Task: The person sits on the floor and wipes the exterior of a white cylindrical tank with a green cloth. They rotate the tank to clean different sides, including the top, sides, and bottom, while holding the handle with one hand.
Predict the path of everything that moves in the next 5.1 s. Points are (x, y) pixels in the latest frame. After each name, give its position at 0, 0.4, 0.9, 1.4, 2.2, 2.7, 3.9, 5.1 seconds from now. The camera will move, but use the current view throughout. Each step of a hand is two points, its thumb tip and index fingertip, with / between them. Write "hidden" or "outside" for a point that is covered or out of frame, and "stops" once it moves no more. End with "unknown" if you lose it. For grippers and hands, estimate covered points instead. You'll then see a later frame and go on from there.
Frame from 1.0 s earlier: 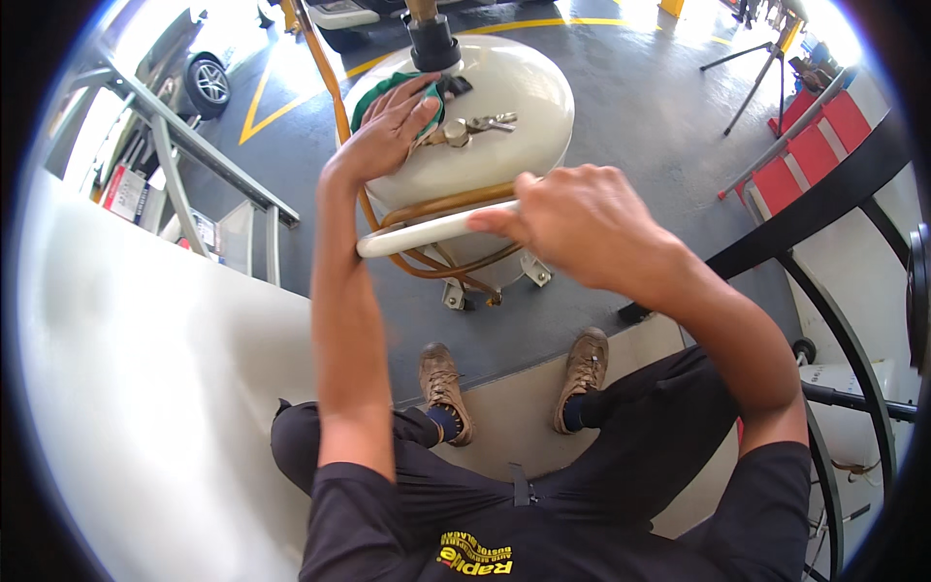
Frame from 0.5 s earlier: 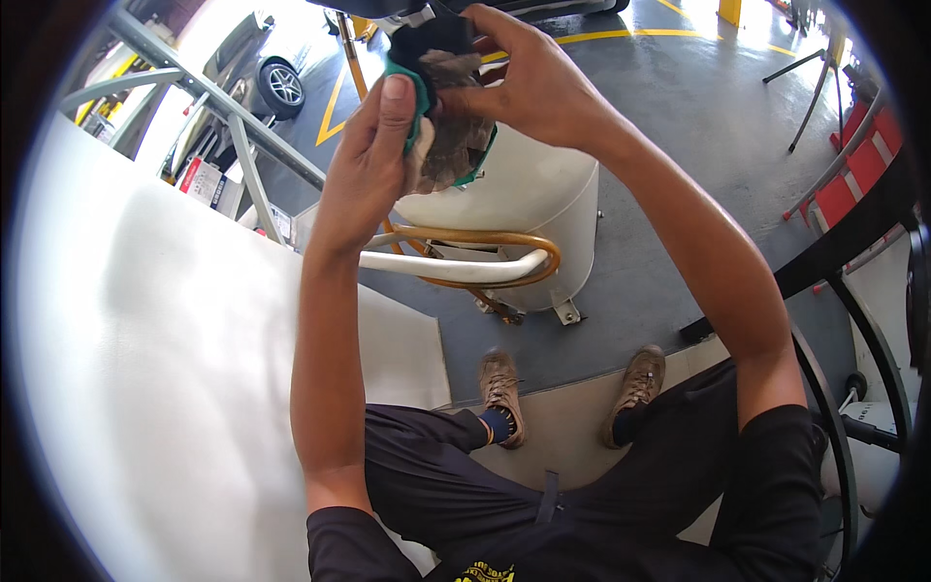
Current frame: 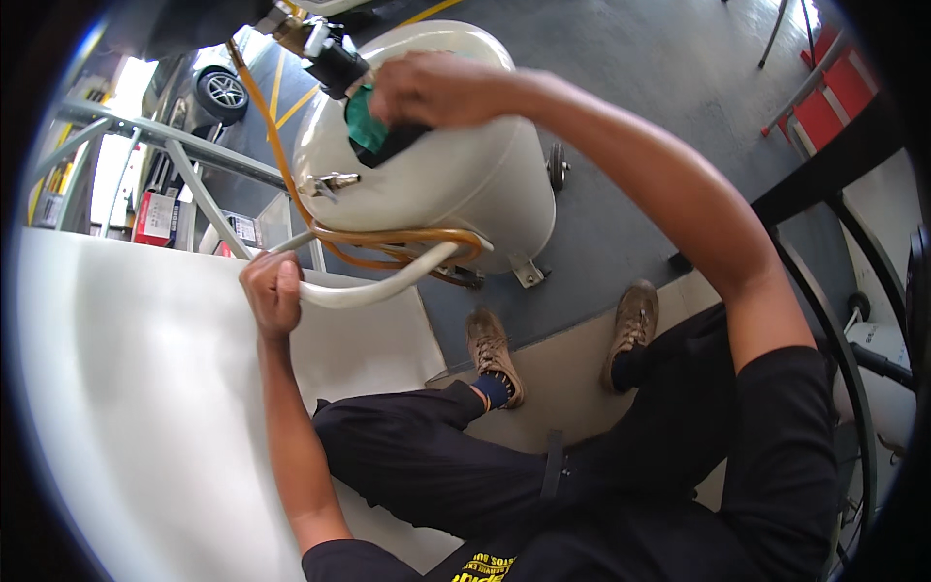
white cylindrical wheeled tank with handle: (429, 160) (411, 156) (415, 140) (428, 140) (434, 125) (432, 102) (419, 113) (472, 137)
green cleaning cloth: (378, 124) (407, 75) (515, 168) (510, 123) (527, 112) (542, 76) (479, 117) (554, 251)
left hand: (288, 261)/(285, 284) (239, 221)/(242, 205) (239, 199)/(233, 195) (246, 223)/(236, 207) (278, 220)/(280, 257) (363, 216)/(337, 250) (250, 174)/(269, 193) (304, 184)/(302, 233)
right hand: (379, 112)/(369, 102) (414, 87)/(447, 46) (509, 165)/(520, 155) (503, 136)/(517, 116) (526, 115)/(529, 98) (541, 82)/(538, 58) (479, 118)/(488, 84) (561, 239)/(560, 244)

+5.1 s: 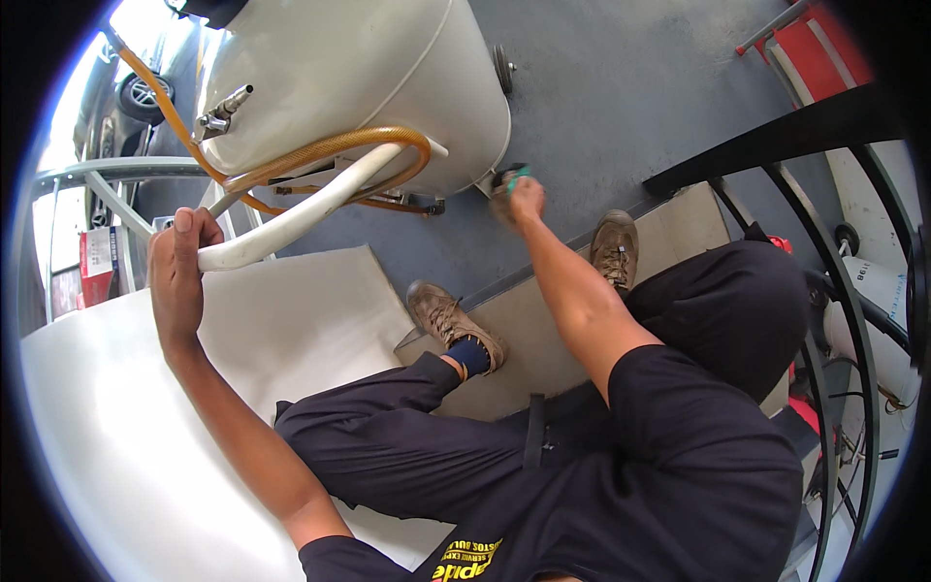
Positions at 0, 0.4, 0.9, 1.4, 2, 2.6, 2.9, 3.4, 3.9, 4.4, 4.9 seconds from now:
white cylindrical wheeled tank with handle: (364, 84) (349, 115) (338, 131) (349, 128) (339, 141) stops
green cleaning cloth: (509, 189) (514, 198) (501, 211) (509, 208) (504, 214) (511, 209) (515, 209) (515, 207) (515, 214) (505, 222) (506, 224)
left hand: (179, 209)/(202, 258) (210, 220)/(225, 271) (219, 228)/(237, 268) (227, 231)/(241, 270) (227, 232)/(242, 272) (226, 233)/(242, 276) (229, 238)/(245, 278) stops
right hand: (516, 176)/(516, 180) (496, 205)/(492, 189) (489, 194)/(490, 192) (494, 197)/(493, 198) (491, 201)/(491, 193) (502, 209)/(507, 204) (495, 216)/(497, 206) stops

